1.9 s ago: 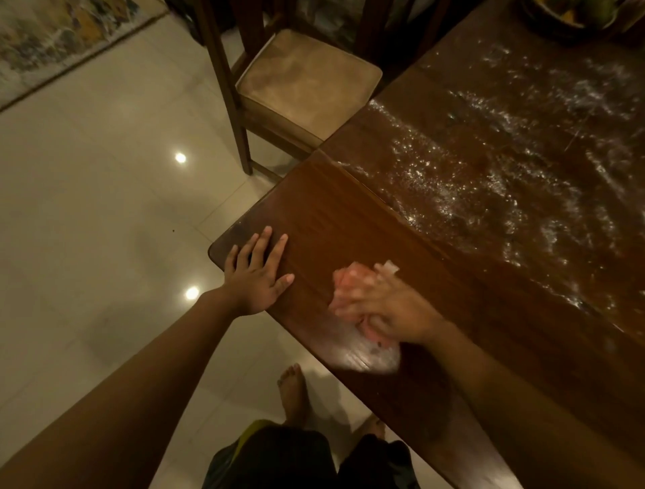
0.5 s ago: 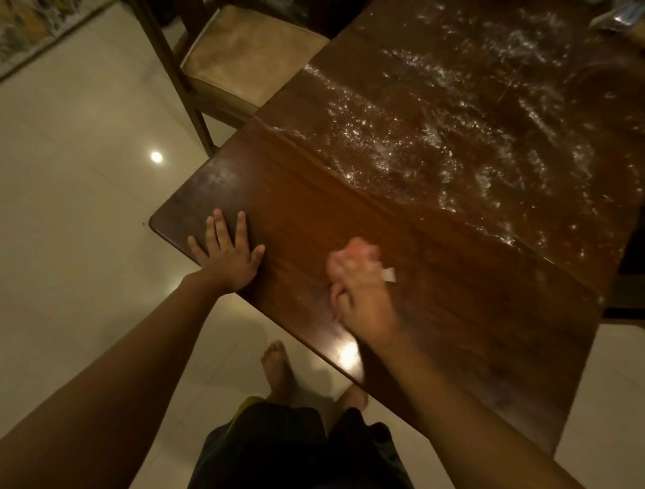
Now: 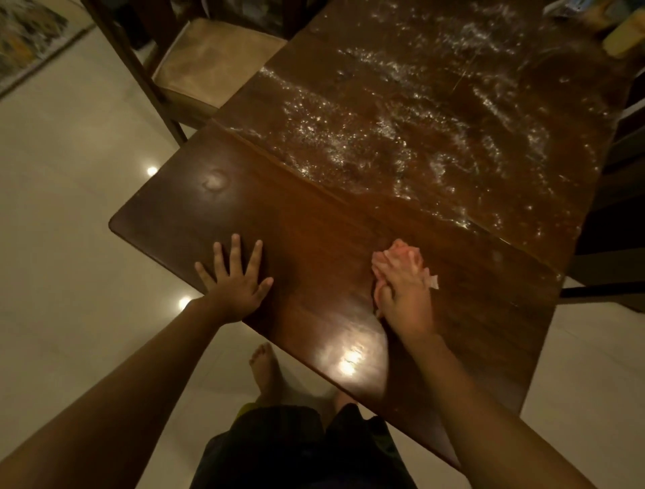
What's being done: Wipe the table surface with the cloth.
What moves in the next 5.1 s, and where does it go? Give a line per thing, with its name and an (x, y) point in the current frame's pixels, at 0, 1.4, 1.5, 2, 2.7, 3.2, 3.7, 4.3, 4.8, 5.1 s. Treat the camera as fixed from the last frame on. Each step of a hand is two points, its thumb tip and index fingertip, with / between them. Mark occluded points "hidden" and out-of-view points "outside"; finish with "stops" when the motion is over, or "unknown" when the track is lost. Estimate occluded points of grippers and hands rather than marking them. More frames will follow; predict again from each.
pink cloth with white tag: (399, 272) (409, 289) (435, 286) (439, 314) (501, 304) (479, 365) (471, 403) (503, 374) (533, 301) (464, 277)
left hand: (275, 276)/(260, 242) (379, 308)/(377, 263) (378, 308)/(377, 263) (378, 314)/(377, 262) (378, 311)/(378, 261) (381, 313)/(376, 277) (368, 345)/(368, 308) (392, 342)/(390, 305) (411, 317)/(416, 265) (417, 302)/(417, 261)
right hand: (385, 284)/(374, 259) (415, 312)/(390, 286) (445, 300)/(421, 280) (447, 328)/(421, 317) (499, 315)/(491, 291) (481, 380)/(462, 360) (470, 420)/(450, 404) (480, 384)/(495, 348) (511, 303)/(524, 281) (458, 288)/(456, 256)

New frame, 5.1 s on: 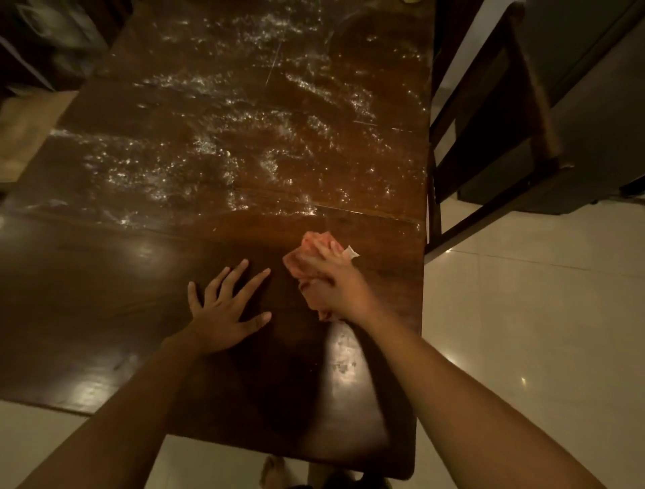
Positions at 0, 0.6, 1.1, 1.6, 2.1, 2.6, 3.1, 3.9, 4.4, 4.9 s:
pink cloth with white tag: (316, 266) (316, 228) (344, 186) (358, 177) (381, 191) (380, 204) (359, 191) (395, 216) (391, 166) (394, 105)
left hand: (275, 312)/(266, 269) (336, 232)/(319, 199) (360, 197)/(357, 162) (367, 195)/(376, 161) (384, 192)/(406, 191) (376, 211)/(400, 216) (358, 199)/(383, 190) (393, 232)/(423, 211) (399, 159)/(388, 135) (410, 111)/(399, 86)
right hand: (313, 280)/(302, 249) (368, 265)/(368, 237) (367, 265)/(366, 239) (372, 264)/(372, 238) (372, 266)/(372, 240) (372, 268)/(373, 243) (369, 269)/(370, 244) (521, 155)/(507, 130) (507, 157)/(517, 100) (500, 94)/(516, 39)

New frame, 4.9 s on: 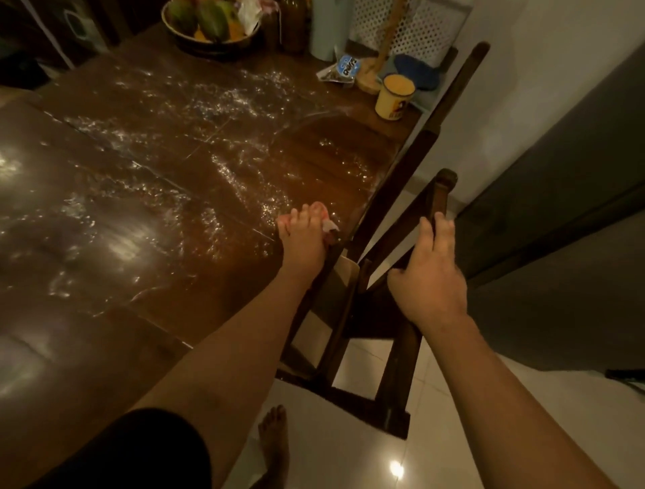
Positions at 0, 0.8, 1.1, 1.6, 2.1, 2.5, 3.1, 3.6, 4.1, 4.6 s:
pink cloth with white tag: (307, 224) (327, 223) (280, 268) (307, 243) (322, 196) (338, 200) (334, 191) (360, 191) (358, 171) (366, 150)
left hand: (322, 236)/(320, 206) (351, 237)/(346, 212) (287, 265)/(290, 241) (326, 250)/(316, 219) (338, 196)/(327, 172) (344, 203)/(362, 196) (340, 191)/(358, 182) (366, 196)/(383, 186) (368, 174)/(379, 157) (378, 164)/(390, 149)
right hand: (394, 268)/(425, 213) (410, 216)/(428, 165) (405, 215)/(407, 185) (405, 227)/(407, 187) (409, 228)/(422, 177) (407, 226)/(423, 170) (408, 217)/(438, 163) (414, 145)/(428, 106) (416, 137)/(413, 133) (417, 135)/(420, 132)

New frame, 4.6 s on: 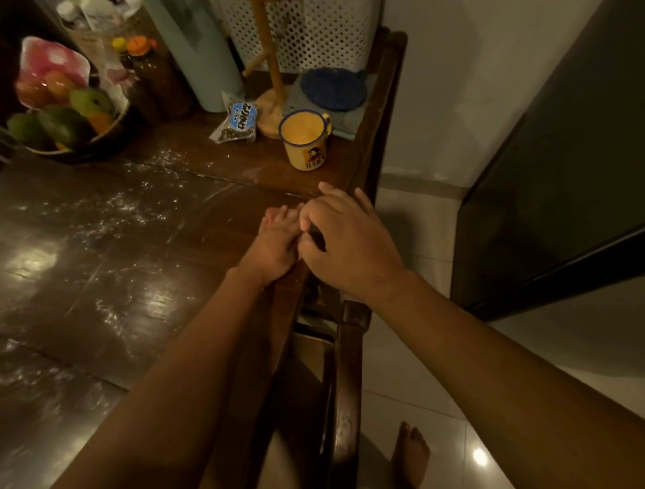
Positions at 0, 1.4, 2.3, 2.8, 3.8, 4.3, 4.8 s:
pink cloth with white tag: (280, 230) (258, 204) (209, 286) (251, 296) (292, 260) (250, 289) (200, 398)
left hand: (302, 242)/(313, 216) (249, 214)/(277, 206) (209, 298)/(233, 287) (249, 312)/(276, 293) (295, 282)/(308, 264) (261, 303)/(288, 285) (216, 419)/(235, 404)
right hand: (308, 234)/(310, 231) (300, 221)/(300, 193) (307, 219)/(310, 199) (312, 280)/(324, 212) (302, 279)/(323, 204) (308, 283)/(324, 206) (309, 292)/(324, 217)

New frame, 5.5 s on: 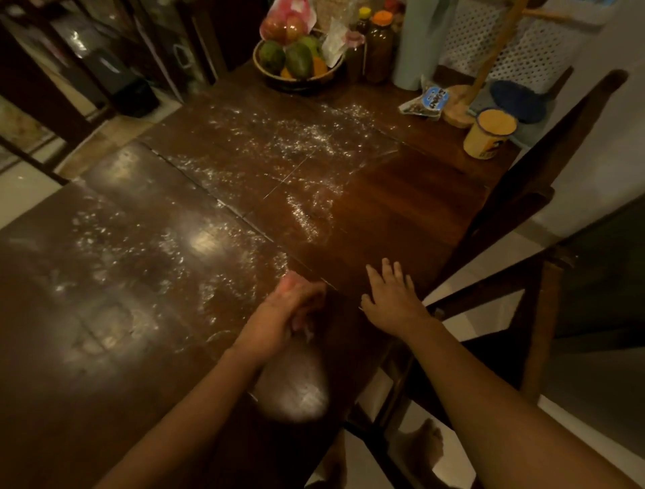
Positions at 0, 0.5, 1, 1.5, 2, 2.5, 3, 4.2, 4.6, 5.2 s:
pink cloth with white tag: (298, 298) (241, 335) (224, 346) (169, 385) (162, 468) outside outside (166, 370) (179, 326) (221, 330)
left hand: (295, 314)/(319, 290) (245, 348)/(265, 339) (230, 364)/(245, 344) (186, 403)/(178, 361) (189, 477)/(169, 439) outside/(118, 485) outside (170, 392)/(191, 368) (170, 357)/(200, 333) (228, 355)/(239, 318)
right hand: (363, 292)/(372, 259) (321, 298)/(335, 269) (320, 305)/(326, 273) (311, 320)/(311, 283) (306, 347)/(285, 326) (259, 396)/(235, 366) (264, 392)/(239, 363) (268, 371)/(250, 337) (270, 367)/(253, 334) (274, 368)/(260, 337)

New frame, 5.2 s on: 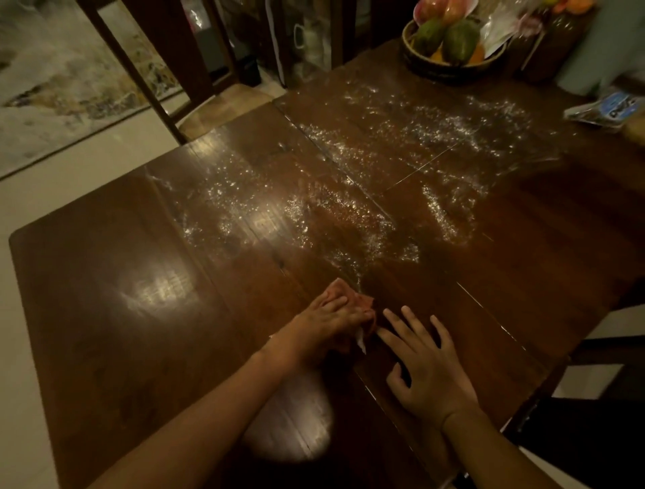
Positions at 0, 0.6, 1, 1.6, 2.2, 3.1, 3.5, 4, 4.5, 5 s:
pink cloth with white tag: (345, 311) (350, 278) (322, 226) (359, 220) (345, 212) (474, 217) (475, 233) (475, 231) (473, 219) (428, 206)
left hand: (346, 338)/(369, 303) (357, 303)/(371, 275) (343, 238)/(344, 225) (369, 237)/(380, 215) (350, 224)/(362, 202) (474, 229)/(503, 224) (465, 252)/(491, 244) (473, 234)/(498, 212) (366, 260)/(372, 235) (366, 258)/(371, 234)
right hand: (393, 367)/(379, 329) (394, 366)/(377, 326) (394, 363)/(376, 324) (390, 366)/(374, 323) (388, 376)/(372, 328) (388, 374)/(374, 328) (386, 368)/(374, 323) (394, 350)/(392, 307) (446, 216)/(481, 199) (430, 223)/(419, 198)

